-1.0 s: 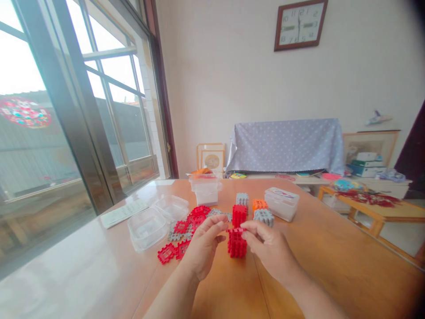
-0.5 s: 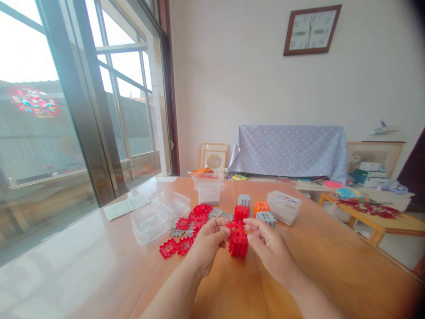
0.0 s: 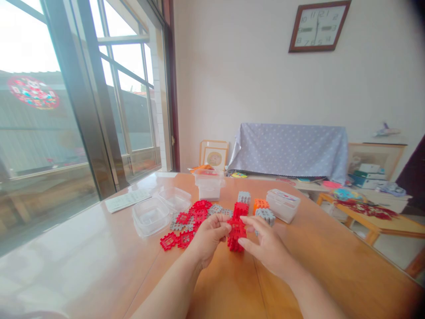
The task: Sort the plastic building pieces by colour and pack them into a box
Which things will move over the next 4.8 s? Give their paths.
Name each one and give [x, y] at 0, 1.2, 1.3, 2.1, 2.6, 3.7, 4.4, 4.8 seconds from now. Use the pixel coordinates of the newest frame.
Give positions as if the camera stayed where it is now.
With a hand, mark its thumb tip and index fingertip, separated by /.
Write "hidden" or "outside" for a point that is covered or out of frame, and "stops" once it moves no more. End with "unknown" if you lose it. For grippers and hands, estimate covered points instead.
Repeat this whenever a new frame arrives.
left hand: [234, 227]/[230, 222] [217, 221]/[217, 218] [215, 219]/[215, 216] [205, 242]/[207, 238] [211, 216]/[212, 218] [240, 235]/[239, 215] [231, 223]/[228, 220] [232, 224]/[228, 220]
right hand: [243, 240]/[240, 220] [245, 237]/[243, 224] [245, 237]/[243, 224] [250, 227]/[247, 223] [248, 229]/[244, 227] [252, 225]/[250, 238] [245, 233]/[245, 230] [244, 235]/[246, 232]

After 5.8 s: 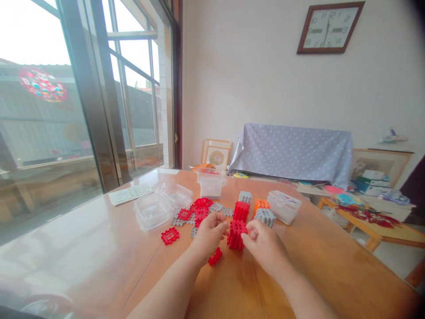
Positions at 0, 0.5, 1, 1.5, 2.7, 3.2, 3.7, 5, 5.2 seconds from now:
red square building tile: [215, 256] [215, 256] [215, 256] [211, 255] [227, 235] [237, 225] [233, 227] [238, 226] [238, 226]
left hand: [229, 225]/[226, 221] [230, 226]/[232, 224] [223, 223]/[225, 219] [219, 216]/[217, 216] [216, 208]/[221, 215] [227, 219]/[228, 223] [226, 220]/[225, 223] [225, 220]/[225, 218] [209, 215]/[210, 213]
right hand: [246, 235]/[248, 232] [251, 233]/[252, 239] [247, 233]/[250, 243] [212, 269]/[215, 265] [237, 233]/[237, 254] [250, 223]/[244, 223] [245, 236]/[241, 222] [250, 231]/[248, 224] [249, 229]/[249, 228]

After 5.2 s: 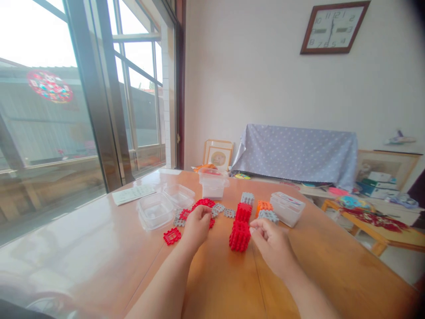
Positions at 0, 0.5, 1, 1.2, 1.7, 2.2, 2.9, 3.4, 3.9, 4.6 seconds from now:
red square building tile: hidden hidden hidden hidden [204, 218] [231, 219] [238, 225] [237, 222] [241, 224] [241, 226]
left hand: [211, 216]/[212, 214] [205, 229]/[205, 222] [206, 226]/[204, 219] [205, 227]/[205, 219] [210, 213]/[209, 210] [229, 222]/[224, 211] [232, 223]/[228, 225] [232, 224]/[227, 224] [224, 218]/[220, 218] [206, 216]/[206, 214]
right hand: [252, 230]/[251, 229] [250, 230]/[248, 231] [251, 230]/[247, 234] [251, 229]/[247, 234] [253, 228]/[249, 233] [245, 233]/[243, 234] [249, 229]/[249, 228] [246, 231]/[246, 232] [251, 230]/[252, 234] [253, 229]/[255, 236]

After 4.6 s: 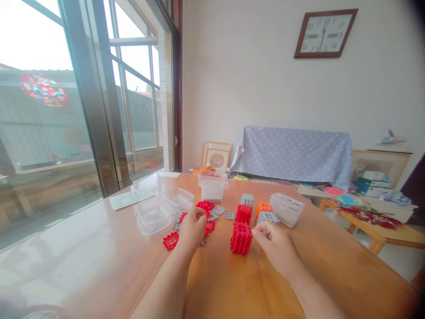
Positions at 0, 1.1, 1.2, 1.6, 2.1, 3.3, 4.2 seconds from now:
red square building tile: hidden [228, 220] [230, 222] [235, 225] [243, 227] stops
left hand: [206, 219]/[207, 217] [224, 217]/[220, 222] [226, 218]/[222, 223] [231, 221]/[227, 225] [234, 227]/[230, 225] [229, 231]/[232, 226] [207, 226]/[205, 232]
right hand: [255, 232]/[256, 238] [250, 232]/[248, 230] [249, 234]/[246, 230] [247, 236]/[245, 235] [254, 231]/[254, 233] [259, 240]/[261, 248] [258, 230]/[258, 239]

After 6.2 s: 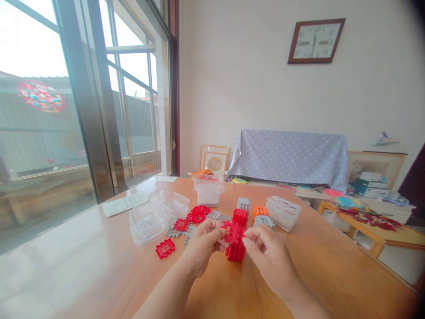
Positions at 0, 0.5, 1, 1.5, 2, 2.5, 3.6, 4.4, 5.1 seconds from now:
red square building tile: [233, 232] [234, 232] [238, 225] [238, 230] stops
left hand: [228, 231]/[222, 232] [229, 231]/[222, 232] [221, 223]/[218, 227] [223, 228]/[219, 230] [221, 235]/[222, 237] [212, 230]/[214, 232] [172, 255]/[173, 251] [208, 218]/[203, 215] [200, 217]/[199, 217]
right hand: [246, 241]/[245, 241] [243, 243]/[242, 243] [248, 237]/[248, 240] [251, 237]/[252, 245] [250, 236]/[259, 252] [235, 251]/[238, 261] [219, 284]/[228, 300] [222, 278]/[225, 289] [223, 280]/[224, 287]

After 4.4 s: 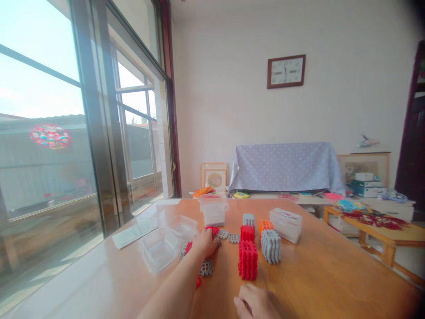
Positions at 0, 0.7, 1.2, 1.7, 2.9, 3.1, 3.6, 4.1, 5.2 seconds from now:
red square building tile: [213, 230] [209, 233] [210, 227] [211, 221] [235, 239] [240, 228] [245, 223] stops
left hand: [219, 238]/[213, 236] [211, 238]/[210, 238] [213, 234]/[210, 231] [212, 222]/[212, 225] [231, 235]/[230, 238] [225, 230]/[226, 231] [221, 229]/[220, 233] [220, 228]/[219, 233] [218, 232]/[218, 234]

